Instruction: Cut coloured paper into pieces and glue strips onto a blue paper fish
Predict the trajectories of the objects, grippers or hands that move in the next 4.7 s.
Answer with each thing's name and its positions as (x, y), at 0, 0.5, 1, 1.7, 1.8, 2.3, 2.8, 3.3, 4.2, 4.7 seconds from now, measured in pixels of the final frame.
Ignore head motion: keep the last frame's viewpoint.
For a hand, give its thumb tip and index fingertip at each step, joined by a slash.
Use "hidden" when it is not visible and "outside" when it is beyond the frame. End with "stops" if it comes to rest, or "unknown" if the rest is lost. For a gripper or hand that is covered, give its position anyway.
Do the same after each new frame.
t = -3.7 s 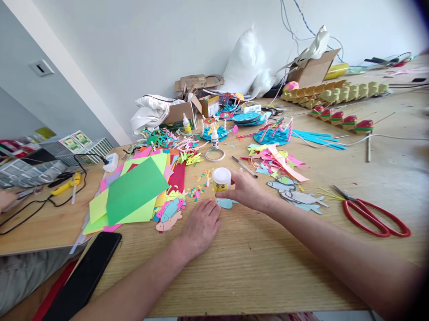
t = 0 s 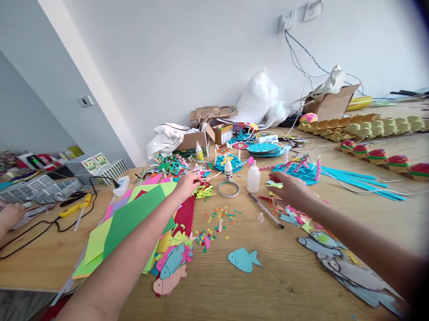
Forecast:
long lime-green paper strip: hidden hidden hidden hidden (187, 170) (243, 200) (263, 221) (276, 234) (284, 251) (275, 243)
right hand: (267, 188)/(265, 181) (291, 291)/(274, 297) (297, 307)/(279, 314) (280, 288)/(269, 297) (270, 267)/(260, 273) (243, 208)/(245, 202) (267, 232)/(272, 238) (280, 245)/(286, 251) (285, 252)/(287, 253) (286, 255)/(288, 257)

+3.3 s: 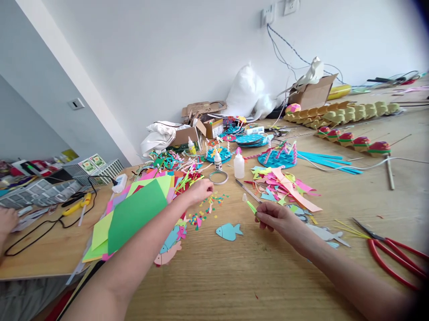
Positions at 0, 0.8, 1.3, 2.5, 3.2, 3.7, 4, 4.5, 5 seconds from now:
long lime-green paper strip: (252, 207) (256, 217) (250, 212) (243, 214) (253, 223) (258, 258) (270, 270) (258, 264) (261, 296)
left hand: (209, 192)/(211, 195) (257, 216)/(257, 213) (244, 209)/(243, 209) (229, 205)/(228, 202) (227, 213)/(235, 215) (227, 218)/(238, 218) (251, 247)/(272, 249) (226, 213)/(235, 223) (243, 238)/(235, 241)
right hand: (255, 214)/(260, 219) (255, 217)/(259, 218) (256, 219)/(259, 221) (259, 222)/(264, 227) (283, 235)/(287, 244) (298, 305)/(301, 308) (268, 258)/(269, 256) (250, 253)/(252, 251) (254, 268)/(249, 262)

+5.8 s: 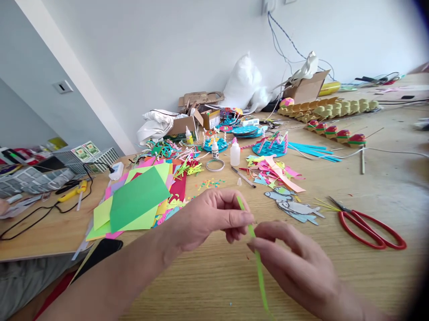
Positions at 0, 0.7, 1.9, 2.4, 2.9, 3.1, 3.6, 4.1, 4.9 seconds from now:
long lime-green paper strip: (256, 250) (230, 241) (227, 254) (225, 252) (225, 252) (225, 252) (224, 252) (224, 253) (226, 256)
left hand: (256, 221)/(247, 226) (236, 208)/(228, 211) (221, 205)/(220, 206) stops
right hand: (263, 244)/(247, 239) (238, 231)/(234, 234) (226, 237)/(227, 242) (225, 233)/(226, 240) (225, 235)/(225, 239) (225, 236)/(226, 240) (224, 235)/(225, 239) (225, 236)/(225, 240) (227, 249)/(226, 252)

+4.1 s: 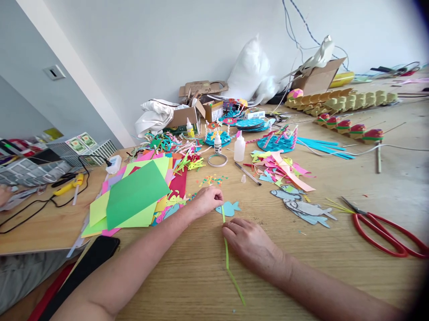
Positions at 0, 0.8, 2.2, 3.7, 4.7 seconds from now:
left hand: (221, 203)/(222, 204) (220, 202)/(223, 204) (222, 237)/(230, 231) (223, 239)/(230, 231) (223, 241)/(230, 234)
right hand: (228, 236)/(228, 241) (230, 251)/(229, 254) (232, 206)/(229, 213) (226, 201)/(223, 206) (225, 208)/(223, 213)

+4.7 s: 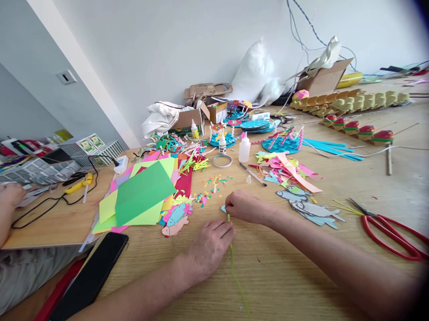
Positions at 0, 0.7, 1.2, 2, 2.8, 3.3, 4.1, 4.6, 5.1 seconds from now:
long lime-green paper strip: (232, 259) (232, 256) (236, 247) stops
short red paper strip: hidden hidden hidden hidden hidden (198, 145) (254, 188) (252, 192) (251, 195)
left hand: (229, 240)/(236, 233) (228, 242)/(237, 236) (210, 211)/(223, 209) (195, 169)/(200, 170) (206, 155)/(204, 152) (197, 145)/(197, 147) (252, 188)/(256, 191) (248, 192)/(251, 191) (252, 193)/(252, 191)
right hand: (231, 207)/(229, 212) (231, 192)/(228, 196) (248, 205)/(246, 212) (246, 217)/(241, 225) (247, 218)/(242, 226) (247, 217)/(241, 224) (256, 192)/(254, 187) (256, 197)/(253, 193) (254, 197)/(254, 199)

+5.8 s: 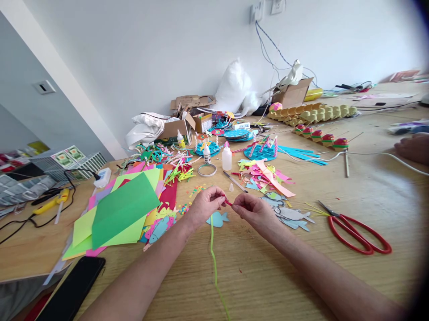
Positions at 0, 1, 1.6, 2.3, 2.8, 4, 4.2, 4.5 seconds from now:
short red paper strip: (229, 203) (229, 203) (226, 206) (225, 208) (221, 211) (214, 220) stops
left hand: (226, 199)/(227, 200) (224, 202)/(226, 200) (215, 196)/(223, 195) (212, 196)/(216, 196) (218, 197)/(218, 191) (212, 209)/(213, 211) stops
right hand: (231, 206)/(235, 210) (232, 207)/(234, 204) (234, 214)/(228, 212) (230, 217)/(229, 215) (226, 220)/(222, 227) (219, 241)/(218, 246) stops

